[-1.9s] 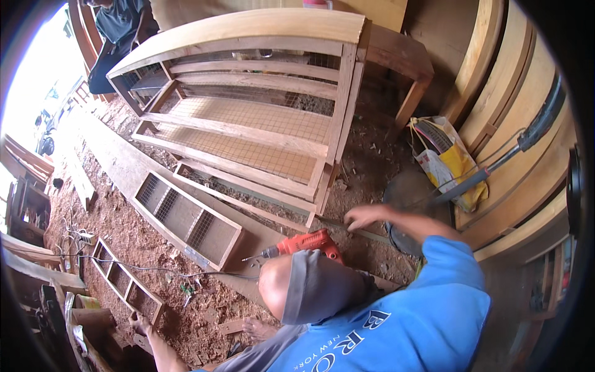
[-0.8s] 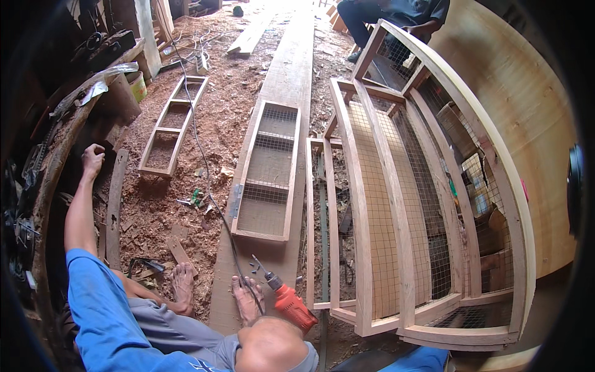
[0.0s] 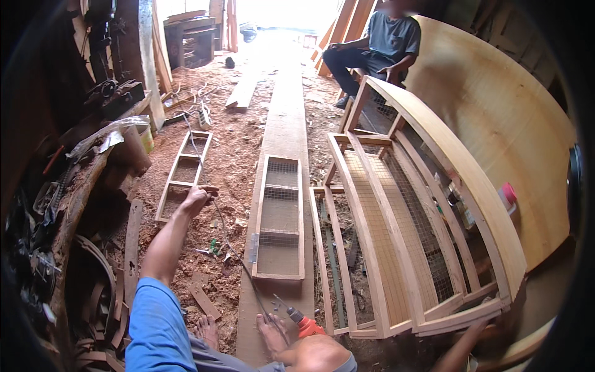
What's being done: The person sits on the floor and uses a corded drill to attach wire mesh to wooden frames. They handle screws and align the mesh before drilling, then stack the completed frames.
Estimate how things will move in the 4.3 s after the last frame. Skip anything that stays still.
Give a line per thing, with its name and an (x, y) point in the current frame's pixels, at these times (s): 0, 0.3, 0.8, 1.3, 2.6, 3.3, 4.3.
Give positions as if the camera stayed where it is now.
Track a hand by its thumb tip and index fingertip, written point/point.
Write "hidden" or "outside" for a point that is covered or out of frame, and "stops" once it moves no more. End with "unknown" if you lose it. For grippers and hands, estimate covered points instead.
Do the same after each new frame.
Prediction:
metal hinge: hidden hidden (290, 161) (269, 177) (289, 195) (291, 196) (284, 202)
left hand: (209, 197)/(217, 190) (242, 191)/(253, 188) (275, 165)/(290, 157) (264, 167)/(273, 167) (292, 191)/(295, 194) (289, 199)/(292, 198) (284, 200)/(285, 212)
right hand: (500, 296)/(500, 297) (530, 335)/(530, 335) (323, 181)/(320, 175) (282, 201)/(285, 194) (286, 206)/(288, 203) (286, 206)/(292, 203) (293, 210)/(291, 199)

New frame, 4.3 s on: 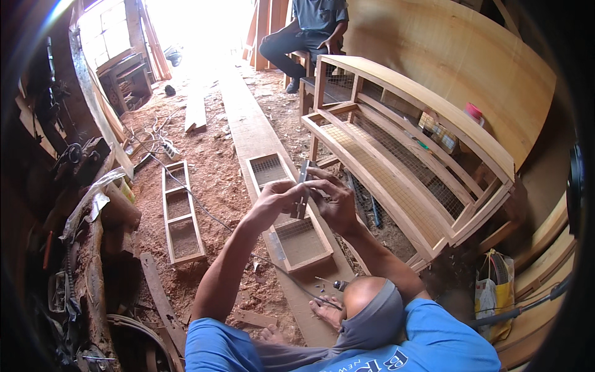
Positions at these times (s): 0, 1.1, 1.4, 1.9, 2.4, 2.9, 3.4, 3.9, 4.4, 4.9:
metal hinge: (303, 186) (296, 175) (297, 176) (294, 175) (302, 173) (302, 176) (307, 173) (309, 178) (306, 184) (299, 182)
left hand: (303, 184)/(306, 195) (298, 173)/(302, 181) (296, 176)/(299, 178) (299, 177)/(300, 179) (300, 177)/(302, 175) (301, 176)/(304, 180) (303, 179)/(304, 183) (302, 180)/(305, 183) (307, 179)/(307, 185) (298, 178)/(306, 183)
right hand: (313, 190)/(309, 180) (310, 182)/(304, 188) (312, 186)/(309, 178) (309, 191)/(303, 177) (314, 182)/(308, 175) (312, 185)/(306, 179) (314, 186)/(302, 180) (313, 188)/(303, 186) (314, 189)/(313, 194) (309, 193)/(307, 187)

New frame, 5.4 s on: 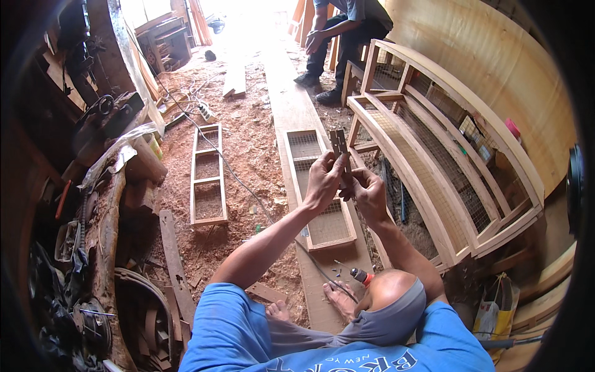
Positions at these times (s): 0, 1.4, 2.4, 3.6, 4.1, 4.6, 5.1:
metal hinge: (342, 158) (343, 158) (335, 172) (299, 159) (267, 154) (274, 161) (275, 163)
left hand: (344, 155)/(344, 163) (341, 153)/(343, 164) (326, 167)/(349, 166) (292, 163)/(296, 165) (261, 161)/(267, 158) (272, 160)/(274, 165) (274, 161)/(277, 165)
right hand: (347, 175)/(345, 176) (356, 171)/(350, 174) (339, 191)/(336, 181) (362, 205)/(360, 205) (344, 252)/(345, 250) (331, 260)/(331, 258) (330, 261)/(332, 260)

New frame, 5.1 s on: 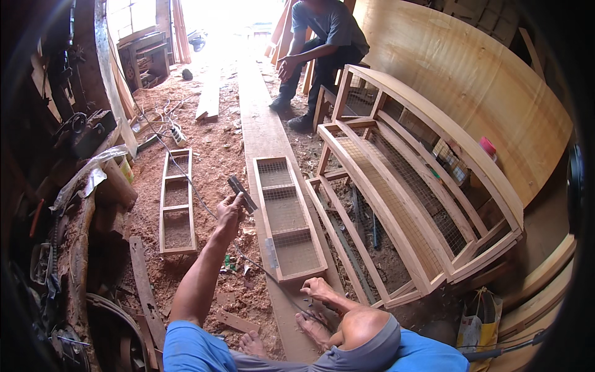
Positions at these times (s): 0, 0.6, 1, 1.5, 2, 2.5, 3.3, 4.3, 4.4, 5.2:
orange corded drill: hidden hidden hidden hidden hidden (350, 312) (355, 318) (367, 309) (367, 305) (348, 280)
metal hinge: (243, 194) (244, 198) (245, 198) (244, 200) (245, 201) (232, 230) (276, 298) (272, 296) (271, 292) (264, 242)
left hand: (241, 192)/(244, 196) (244, 196)/(246, 199) (244, 197)/(247, 201) (243, 197)/(247, 202) (243, 200)/(247, 205) (233, 228)/(233, 232) (277, 297)/(275, 298) (275, 286)/(278, 285) (274, 282)/(277, 281) (269, 227)/(277, 230)
right hand: (302, 291)/(304, 289) (301, 289)/(306, 288) (303, 290)/(307, 287) (303, 290)/(308, 287) (304, 292)/(310, 289) (360, 342)/(361, 337) (367, 323)/(359, 324) (388, 315)/(371, 307) (388, 313)/(371, 304) (365, 287)/(344, 275)

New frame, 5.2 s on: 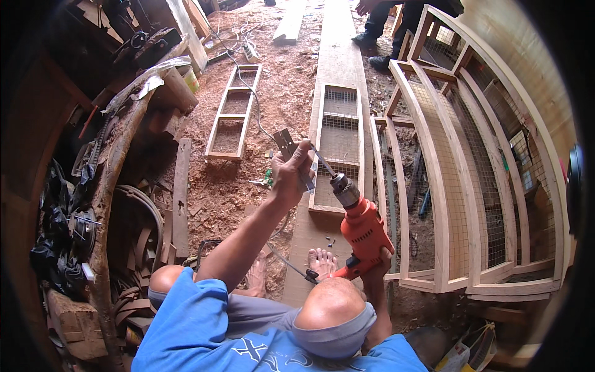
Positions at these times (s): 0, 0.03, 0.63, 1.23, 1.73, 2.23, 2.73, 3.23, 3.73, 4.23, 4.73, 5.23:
orange corded drill: (363, 229) (363, 229) (368, 232) (367, 235) (367, 234) (365, 236) (363, 236) (361, 236) (359, 237) (359, 235) (354, 227) (358, 206)
metal hinge: (292, 156) (292, 156) (296, 163) (306, 164) (306, 163) (284, 136) (293, 144) (305, 151) (296, 154) (299, 148) (295, 145) (282, 102)
left hand: (301, 142)/(311, 148) (302, 142)/(311, 148) (300, 148)/(309, 157) (313, 149)/(323, 157) (313, 148)/(321, 153) (303, 146)/(305, 146) (307, 149)/(304, 151) (305, 151)/(299, 153) (292, 158)/(291, 162) (309, 154)/(305, 158) (315, 138)/(319, 147) (301, 89)/(307, 98)
right hand: (386, 250)/(372, 227) (386, 250)/(372, 227) (389, 253)/(373, 233) (387, 253)/(374, 234) (390, 253)/(374, 236) (386, 256)/(373, 235) (384, 255)/(370, 236) (381, 254)/(367, 238) (377, 254)/(368, 235) (376, 251)/(365, 238) (375, 248)/(355, 236) (385, 237)/(346, 219)

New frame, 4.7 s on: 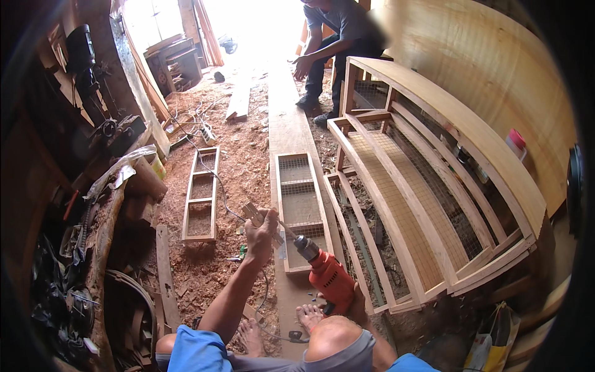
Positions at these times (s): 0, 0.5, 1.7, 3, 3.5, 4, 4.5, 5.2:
orange corded drill: (330, 277) (324, 258) (351, 251) (350, 249) (333, 226) (336, 202) (344, 224) (342, 218)
metal hinge: (258, 219) (238, 188) (262, 219) (245, 230) (240, 234) (243, 235) (254, 198) (268, 184)
left hand: (273, 210)/(278, 217) (251, 174)/(257, 180) (257, 207)/(260, 210) (240, 226)/(248, 219) (232, 222)/(243, 221) (241, 227)/(247, 226) (257, 193)/(259, 197) (268, 176)/(272, 181)
right hand: (354, 289)/(333, 285) (356, 277)/(318, 272) (373, 265)/(338, 262) (378, 269)/(343, 254) (338, 276)/(317, 274) (292, 307)/(295, 301) (365, 234)/(337, 230) (357, 227)/(340, 225)

